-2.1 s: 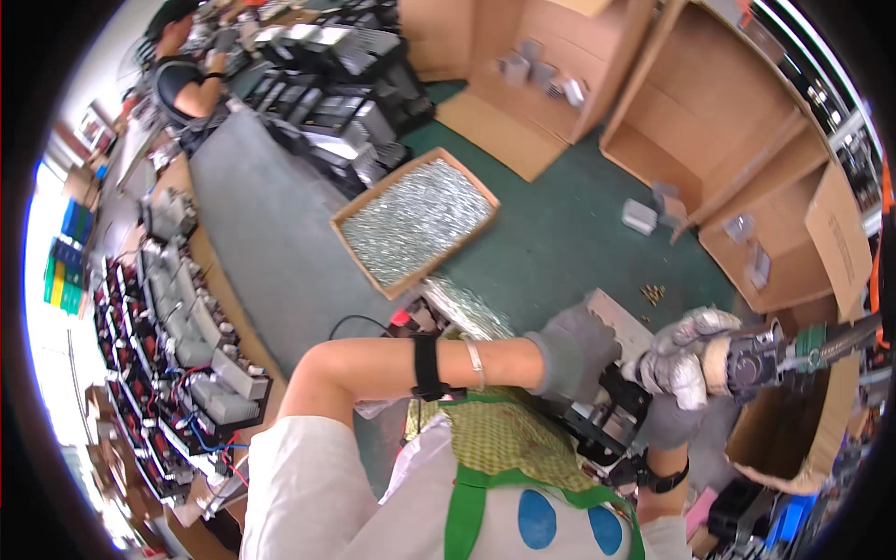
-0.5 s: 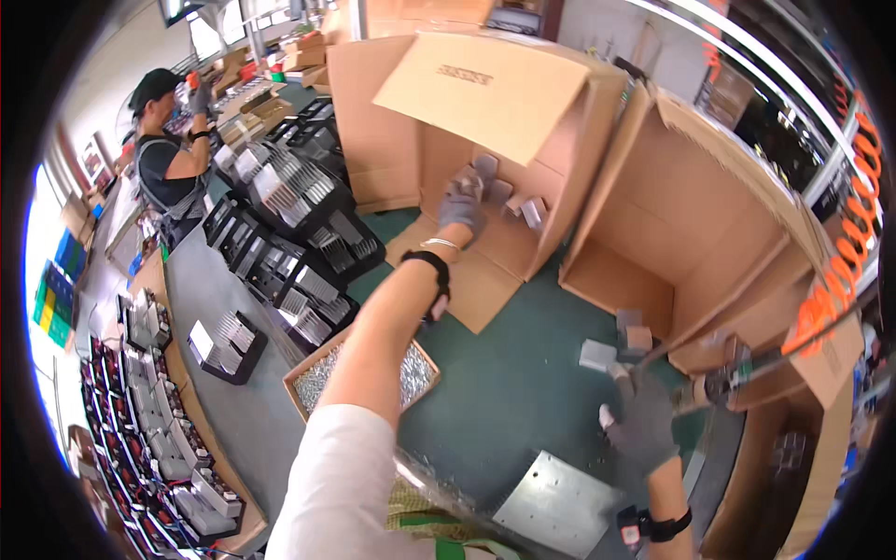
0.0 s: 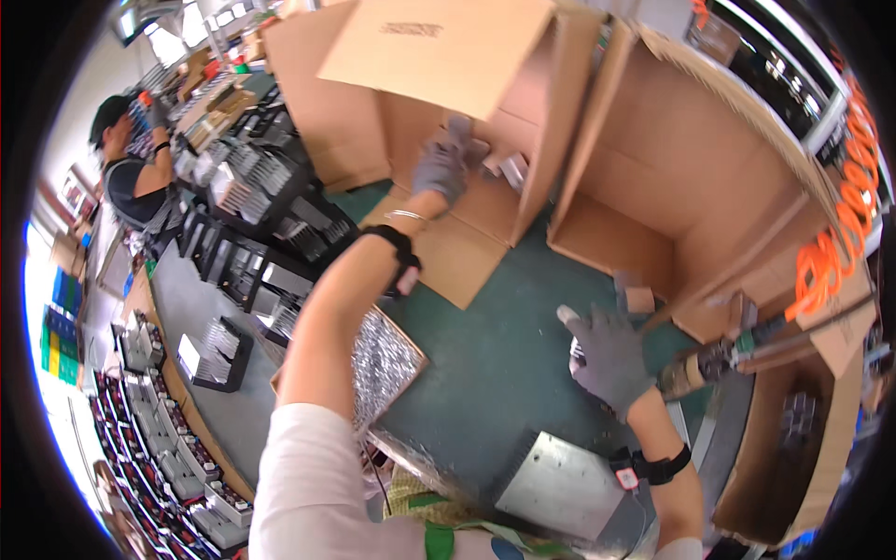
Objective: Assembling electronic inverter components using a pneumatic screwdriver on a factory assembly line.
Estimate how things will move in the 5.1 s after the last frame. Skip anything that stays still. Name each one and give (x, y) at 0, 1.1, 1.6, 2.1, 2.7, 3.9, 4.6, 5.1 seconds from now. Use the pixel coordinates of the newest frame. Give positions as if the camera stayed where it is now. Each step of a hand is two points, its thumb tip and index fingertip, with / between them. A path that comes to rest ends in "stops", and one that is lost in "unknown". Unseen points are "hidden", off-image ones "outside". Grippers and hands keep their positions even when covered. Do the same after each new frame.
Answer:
black plastic frame: hidden hidden hidden hidden hidden outside (597, 520) (600, 520)
small aluminum heat sink: (577, 350) (582, 486) stops
long aluminum heat sink: hidden (760, 370) (745, 321) (712, 390) (610, 515) (596, 518) stops
left hand: (460, 174)/(455, 143) (530, 508)/(549, 494) (522, 525)/(532, 474) (519, 500)/(522, 452) (557, 478)/(568, 452) (538, 509)/(549, 444) (567, 501)/(581, 450) (567, 497)/(581, 445)
right hand: (581, 350)/(568, 314) (579, 489)/(595, 471) (720, 338)/(739, 322) (726, 332)/(728, 294) (568, 523)/(617, 478) outside/(720, 553) (605, 512)/(652, 486) (630, 468)/(627, 455)

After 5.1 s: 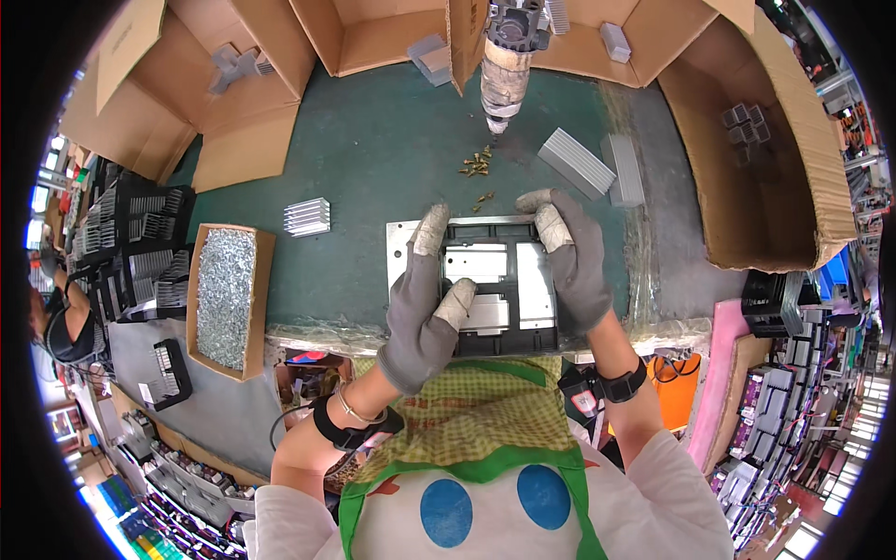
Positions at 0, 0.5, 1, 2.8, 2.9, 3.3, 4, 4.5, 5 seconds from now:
pneumatic screwdriver: (507, 67) (507, 67) (505, 66) (632, 327) (626, 327) (607, 287) (600, 304) (654, 256) (522, 310)
black plastic frame: (497, 287) (498, 288) (470, 296) stops
left hand: (466, 286)/(440, 216) (472, 287)/(447, 213) (239, 294)/(234, 266) (485, 339)/(469, 316) (486, 342)/(469, 317) (467, 362)/(464, 260) (476, 317)/(474, 289) (453, 311)/(438, 302) (468, 314)/(460, 296)
right hand: (534, 219)/(522, 208) (546, 223)/(532, 208) (496, 80)/(508, 49) (682, 341)/(630, 168) (676, 339)/(628, 165) (636, 309)/(609, 146) (676, 331)/(666, 118) (582, 282)/(560, 249) (564, 347)/(579, 174)

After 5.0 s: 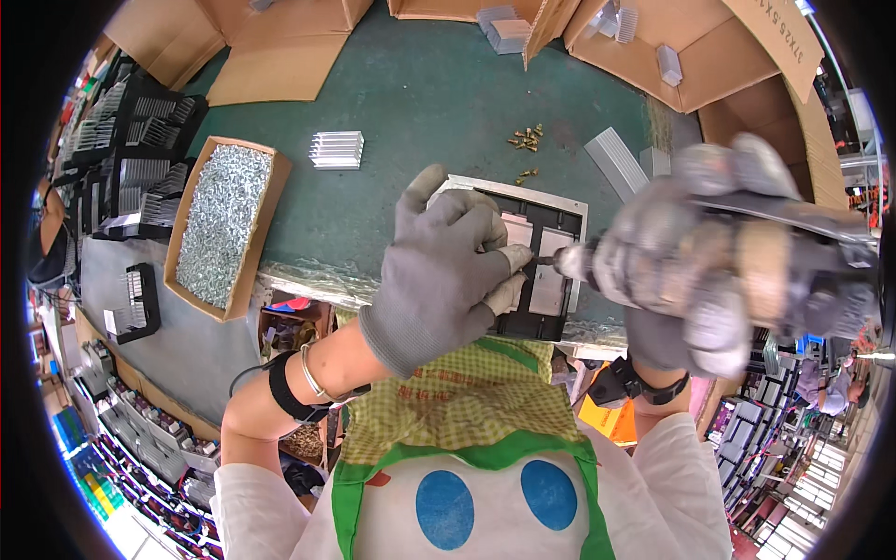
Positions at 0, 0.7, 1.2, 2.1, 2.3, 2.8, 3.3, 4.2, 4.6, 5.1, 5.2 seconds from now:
pneumatic screwdriver: (728, 269) (737, 330) (701, 277) (693, 258) (721, 264) (745, 320) (721, 290) (705, 297) (671, 175) (659, 139) (682, 180)
left hand: (507, 285)/(504, 264) (514, 323)/(521, 303) (503, 339)/(516, 206) (495, 324)/(499, 212) (499, 320)/(508, 216) (544, 301)/(543, 270) (525, 300)/(515, 269) (519, 300)/(507, 269) (509, 254)/(483, 155) (493, 242)/(481, 161) (467, 221)/(457, 153)
right hand: (668, 324)/(717, 174) (741, 431)/(812, 230) (679, 326)/(709, 161) (674, 296)/(688, 156) (695, 286)/(702, 155) (777, 398)/(814, 214) (757, 388)/(788, 203) (743, 419)/(766, 209) (690, 161)/(677, 34) (636, 160)/(569, 139) (660, 208)/(611, 138)

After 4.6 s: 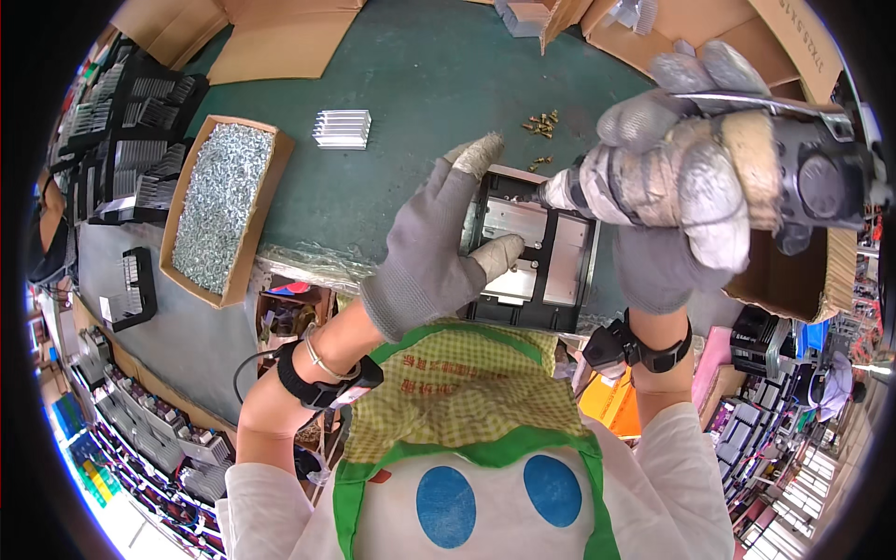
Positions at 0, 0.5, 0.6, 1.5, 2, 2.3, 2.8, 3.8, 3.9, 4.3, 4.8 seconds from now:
pneumatic screwdriver: (707, 175) (686, 135) (715, 180) (757, 307) (738, 252) (744, 212) (731, 194) (751, 334) (750, 339) (738, 353) (726, 349)
left hand: (523, 244)/(500, 139) (506, 231)/(497, 145) (482, 208)/(473, 135) (538, 277)/(540, 247) (521, 243)/(520, 145) (495, 228)/(501, 148) (489, 229)/(503, 148) (540, 304)/(537, 273) (541, 310)/(538, 281) (544, 344)/(555, 236) (528, 338)/(537, 201)
right hand: (734, 163)/(716, 30) (661, 154)/(593, 127) (692, 207)/(643, 129) (810, 401)/(826, 181) (791, 301)/(790, 153) (782, 238)/(772, 128) (735, 198)/(734, 120) (780, 436)/(819, 254) (780, 437)/(817, 265) (744, 434)/(791, 280) (713, 404)/(741, 252)

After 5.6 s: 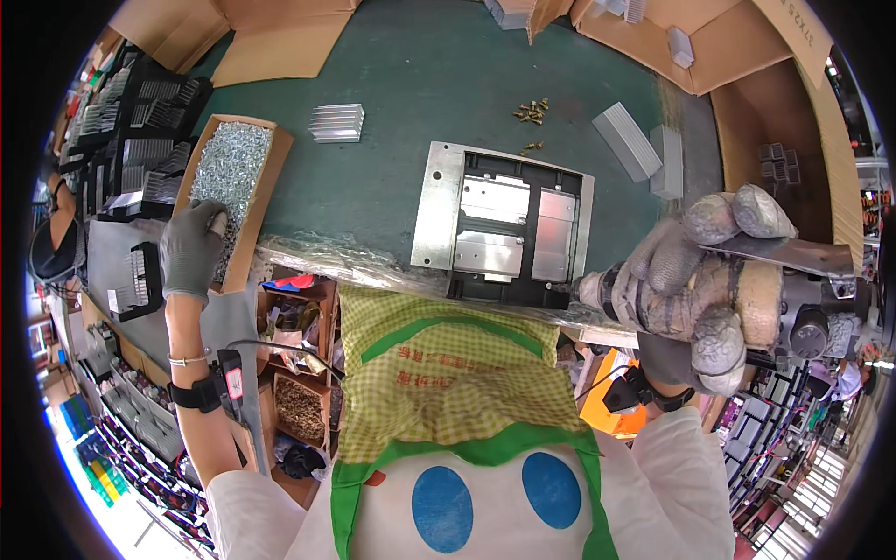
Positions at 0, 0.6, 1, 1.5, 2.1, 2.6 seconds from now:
pneumatic screwdriver: (728, 301) (716, 318) (717, 333) (709, 332) (768, 288) (747, 258)
left hand: (219, 222)/(219, 206) (506, 226)/(544, 186) (540, 218)/(563, 189) (537, 213)/(562, 175) (516, 200)/(535, 164) (203, 185)/(199, 159)
right hand: (768, 409)/(773, 194) (715, 377)/(716, 190) (700, 384)/(707, 210) (693, 370)/(699, 197) (766, 336)/(761, 170) (791, 317)/(792, 119)

